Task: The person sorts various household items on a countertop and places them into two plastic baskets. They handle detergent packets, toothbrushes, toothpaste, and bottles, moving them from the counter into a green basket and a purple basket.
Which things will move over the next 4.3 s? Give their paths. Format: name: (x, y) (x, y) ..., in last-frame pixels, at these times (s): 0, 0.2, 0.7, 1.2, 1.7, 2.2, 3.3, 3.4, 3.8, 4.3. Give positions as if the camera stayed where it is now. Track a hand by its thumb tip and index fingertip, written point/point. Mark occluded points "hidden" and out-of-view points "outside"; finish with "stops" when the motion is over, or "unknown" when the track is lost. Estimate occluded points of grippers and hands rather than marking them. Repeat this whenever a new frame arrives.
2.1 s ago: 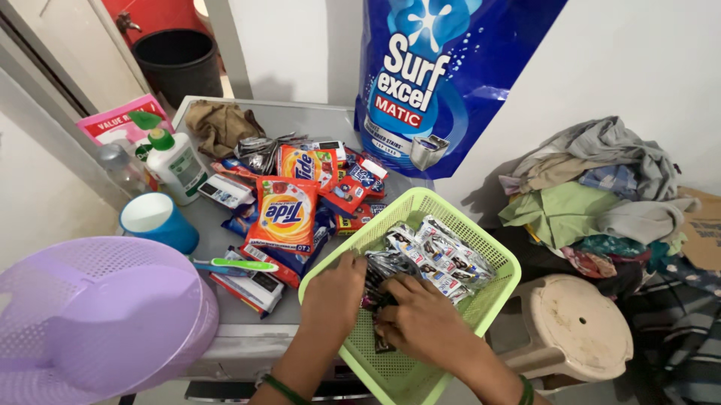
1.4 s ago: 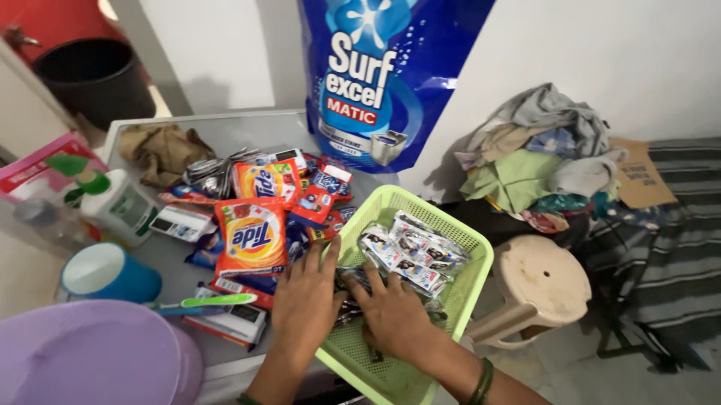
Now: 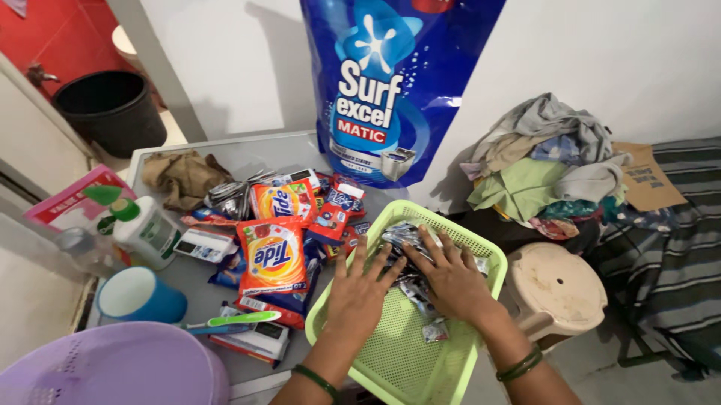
orange Tide detergent packet: (273, 255) (273, 255) (273, 255) (254, 248) (259, 254) (270, 250) (363, 331) (365, 327) (369, 335) (372, 351)
left hand: (379, 286)/(402, 257) (379, 287)/(399, 258) (280, 291)/(252, 256) (281, 294)/(243, 264) (283, 293)/(245, 263) (289, 300)/(252, 261) (331, 324)/(322, 276) (335, 328)/(335, 275) (341, 316)/(337, 272) (331, 258)/(303, 230)
right hand: (431, 290)/(405, 242) (426, 299)/(403, 245) (302, 290)/(290, 238) (272, 280)/(283, 222) (274, 269)/(288, 220) (285, 267)/(279, 244) (388, 323)/(371, 322) (386, 315)/(367, 306) (383, 320)/(359, 305) (328, 244)/(316, 218)

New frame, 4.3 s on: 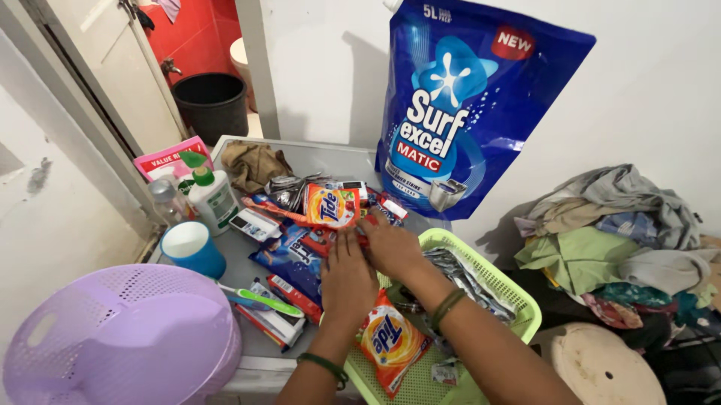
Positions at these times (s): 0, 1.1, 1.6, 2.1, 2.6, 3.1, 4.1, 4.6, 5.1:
red Surf Excel soap bar: (367, 225) (402, 247) (387, 322) (385, 321) (374, 318) (377, 333) stops
red Surf Excel soap bar: (294, 296) (294, 296) (294, 296) (294, 296) (294, 296) (292, 282) (288, 255) (376, 275) (384, 308)
left hand: (366, 262)/(349, 229) (365, 270)/(355, 235) (374, 321)/(362, 270) (359, 311)/(363, 269) (356, 309)/(360, 266) (259, 278)/(248, 238) (261, 259)/(259, 228) (374, 274)/(366, 256) (356, 304)/(360, 272)
right hand: (367, 249)/(362, 223) (422, 250)/(421, 251) (407, 347)/(403, 335) (399, 358)/(400, 321) (380, 338)/(385, 312) (278, 287)/(292, 277) (278, 263)/(283, 237) (370, 316)/(386, 258) (383, 334)/(397, 296)

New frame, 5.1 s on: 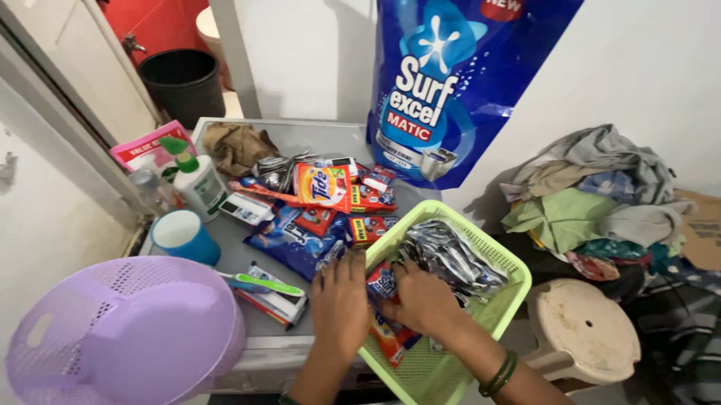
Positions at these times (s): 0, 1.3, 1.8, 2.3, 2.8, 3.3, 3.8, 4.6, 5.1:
orange Tide detergent packet: (322, 186) (322, 186) (322, 186) (322, 186) (322, 186) (322, 186) (322, 186) (322, 186) (311, 202)
red Surf Excel soap bar: (382, 282) (398, 303) stops
red soap bar with yellow Big Bar label: (371, 228) (349, 221) (332, 222) (406, 245) (433, 283) (396, 277) (387, 285) (399, 288) (399, 288)
left hand: (356, 282)/(357, 251) (333, 238)/(328, 207) (325, 224)/(330, 208) (387, 250)/(381, 220) (388, 302)/(400, 294) (362, 299)/(371, 275) (358, 301)/(371, 267) (330, 236)/(315, 193) (313, 221)/(306, 218)
right hand: (385, 309)/(395, 271) (349, 243)/(353, 215) (329, 214)/(344, 192) (399, 255)/(412, 206) (430, 296)/(441, 249) (400, 305)/(403, 252) (393, 316)/(396, 260) (340, 224)/(336, 205) (334, 208)/(329, 204)

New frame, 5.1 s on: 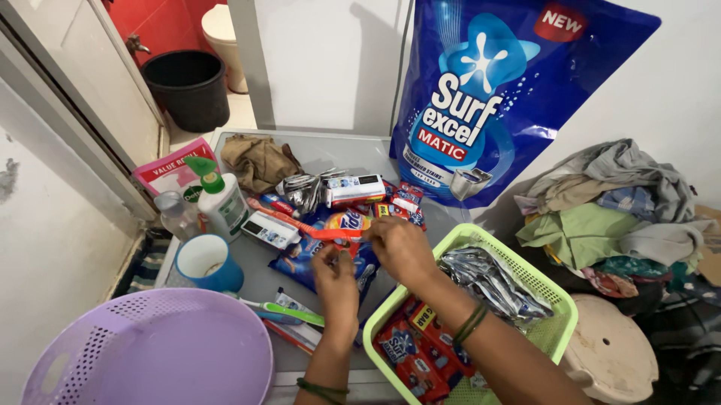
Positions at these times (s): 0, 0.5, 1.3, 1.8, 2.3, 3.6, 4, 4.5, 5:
orange Tide detergent packet: (341, 228) (366, 254) (505, 284) (460, 373) (432, 369) (428, 372) (419, 380) (438, 373) (438, 373)
left hand: (347, 252)/(337, 246) (363, 262)/(368, 248) (460, 334)/(461, 301) (434, 334)/(442, 313) (389, 305)/(404, 284) (417, 324)/(410, 294) (417, 326)/(407, 292) (378, 261)/(357, 231) (371, 270)/(348, 237)
right hand: (373, 240)/(367, 235) (409, 277)/(392, 261) (524, 284)/(520, 275) (495, 383)/(492, 368) (466, 382)/(473, 370) (466, 363)/(477, 344) (455, 374)/(444, 355) (415, 279)/(410, 261) (373, 263)/(362, 238)

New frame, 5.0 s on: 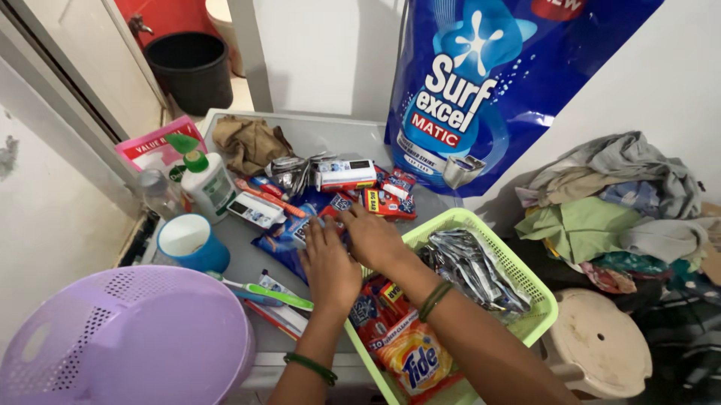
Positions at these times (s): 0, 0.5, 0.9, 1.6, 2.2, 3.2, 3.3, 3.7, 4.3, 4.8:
red Surf Excel soap bar: (337, 208) (339, 205) (337, 206) (334, 205) (437, 191) (464, 334) (472, 337) (478, 333) (486, 328) (486, 328)
left hand: (348, 250)/(326, 216) (339, 249)/(315, 219) (341, 254)/(313, 220) (339, 254)/(304, 220) (337, 255)/(311, 222) (441, 325)/(431, 290) (440, 325)/(429, 290) (445, 331)/(431, 291) (335, 337)/(334, 287) (142, 336)/(124, 287)
right hand: (351, 243)/(341, 218) (334, 241)/(314, 210) (336, 243)/(316, 213) (334, 228)/(335, 184) (443, 197)/(450, 164) (492, 353)/(463, 320) (497, 359)/(464, 323) (469, 337)/(454, 298) (364, 317)/(358, 275) (181, 320)/(187, 281)

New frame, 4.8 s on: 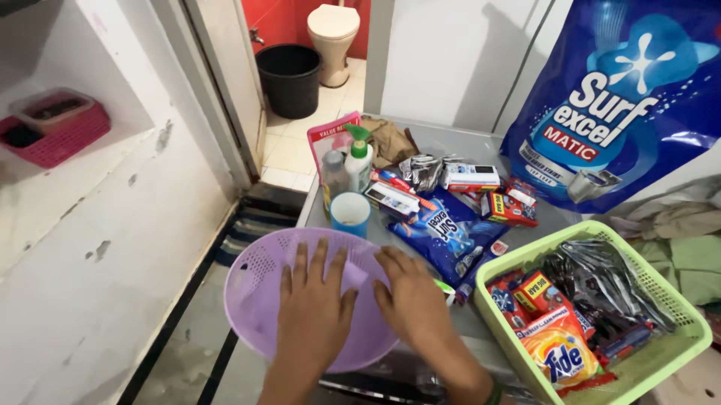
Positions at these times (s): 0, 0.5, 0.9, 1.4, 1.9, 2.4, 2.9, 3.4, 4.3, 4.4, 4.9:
green and white toothbrush: (444, 288) (444, 288) (393, 254) (410, 245) (397, 234) stops
blue toothbrush: hidden hidden hidden (410, 255) (408, 248) (401, 234) (401, 234) (401, 234) (401, 234) (401, 234) hidden
pink Dettol refill pouch: (333, 139) (333, 139) (333, 139) (333, 139) (333, 139) (333, 139) (333, 139) (335, 133) (317, 144) (307, 139) (234, 169)
left hand: (353, 292)/(341, 248) (381, 295)/(379, 250) (395, 291)/(396, 251) (399, 292)/(395, 251) (399, 295)/(396, 256) (389, 294)/(384, 249) (318, 197)/(313, 160) (321, 139)/(317, 121) (297, 129)/(300, 129) (281, 122)/(287, 122) (195, 138)/(200, 129)
right hand: (376, 284)/(379, 252) (422, 265)/(418, 247) (409, 276)/(409, 262) (438, 258)/(432, 251) (429, 261)/(428, 244) (413, 259)/(413, 248) (362, 194)/(364, 175) (321, 166)/(334, 150) (326, 173)/(338, 145) (319, 174)/(334, 139) (267, 151)/(293, 125)

